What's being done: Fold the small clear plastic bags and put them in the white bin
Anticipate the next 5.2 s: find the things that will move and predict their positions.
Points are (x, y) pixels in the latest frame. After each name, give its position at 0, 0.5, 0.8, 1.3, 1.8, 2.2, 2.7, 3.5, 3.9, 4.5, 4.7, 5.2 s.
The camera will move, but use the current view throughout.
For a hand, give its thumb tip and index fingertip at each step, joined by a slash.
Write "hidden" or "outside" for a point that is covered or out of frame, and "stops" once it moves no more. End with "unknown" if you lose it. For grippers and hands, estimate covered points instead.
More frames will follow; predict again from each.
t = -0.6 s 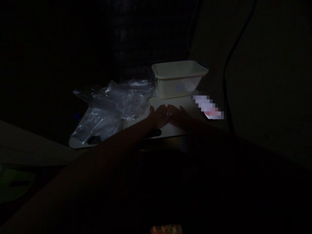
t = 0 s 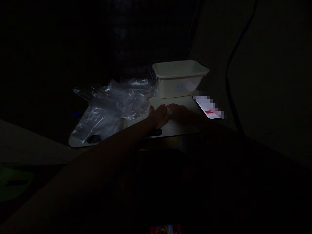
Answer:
left hand: (170, 114)/(167, 107) (172, 117)/(169, 110) (173, 118)/(171, 111) (166, 108)/(167, 105) stops
right hand: (168, 116)/(166, 107) (175, 107)/(175, 109) (173, 110)/(175, 110) (174, 108)/(174, 109) (173, 108)/(172, 108) (174, 107)/(172, 108) (172, 108)/(170, 110) (172, 108)/(170, 110) (175, 108)/(173, 110) (177, 108)/(175, 111) stops

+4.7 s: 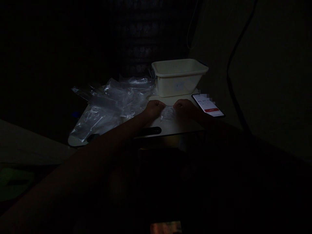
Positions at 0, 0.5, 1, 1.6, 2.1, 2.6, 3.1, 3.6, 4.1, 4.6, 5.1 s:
right hand: (176, 107)/(174, 109) (177, 106)/(176, 109) (174, 107)/(172, 106) (174, 107)/(172, 109) (171, 106)/(168, 108) (170, 107)/(168, 108) (171, 105)/(169, 107) (170, 105)/(168, 108) (171, 103)/(171, 105) stops

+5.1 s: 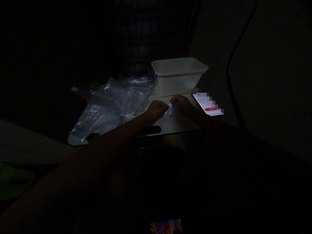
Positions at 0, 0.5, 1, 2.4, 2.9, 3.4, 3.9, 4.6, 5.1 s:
small clear plastic bag: (169, 109) (171, 108) (173, 107) (172, 105) (171, 104) (168, 101) (168, 101) (168, 99) (169, 98)
left hand: (170, 107)/(165, 112) (170, 109)/(166, 113) (170, 111)/(166, 114) (167, 111)/(165, 114) (170, 104)/(167, 107) (163, 92)/(162, 95) (163, 94)/(160, 98) (164, 98)/(160, 103) (165, 99)/(163, 103)

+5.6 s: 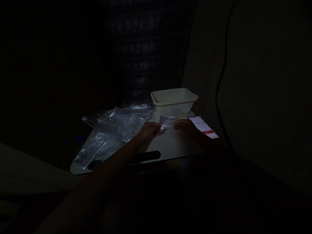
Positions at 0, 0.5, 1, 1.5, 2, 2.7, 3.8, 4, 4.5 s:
small clear plastic bag: (167, 122) (172, 111) (179, 84) (168, 111) (166, 112) (163, 114) hidden hidden hidden
left hand: (164, 126)/(162, 129) (154, 102)/(152, 108) (159, 109)/(158, 109) (161, 121)/(157, 122) (163, 122)/(159, 123) (163, 123)/(158, 123) (157, 106)/(157, 105) (157, 104)/(157, 104) (148, 130)/(146, 130)
right hand: (175, 125)/(177, 128) (178, 114)/(180, 116) (184, 90)/(184, 93) (173, 111)/(175, 113) unknown

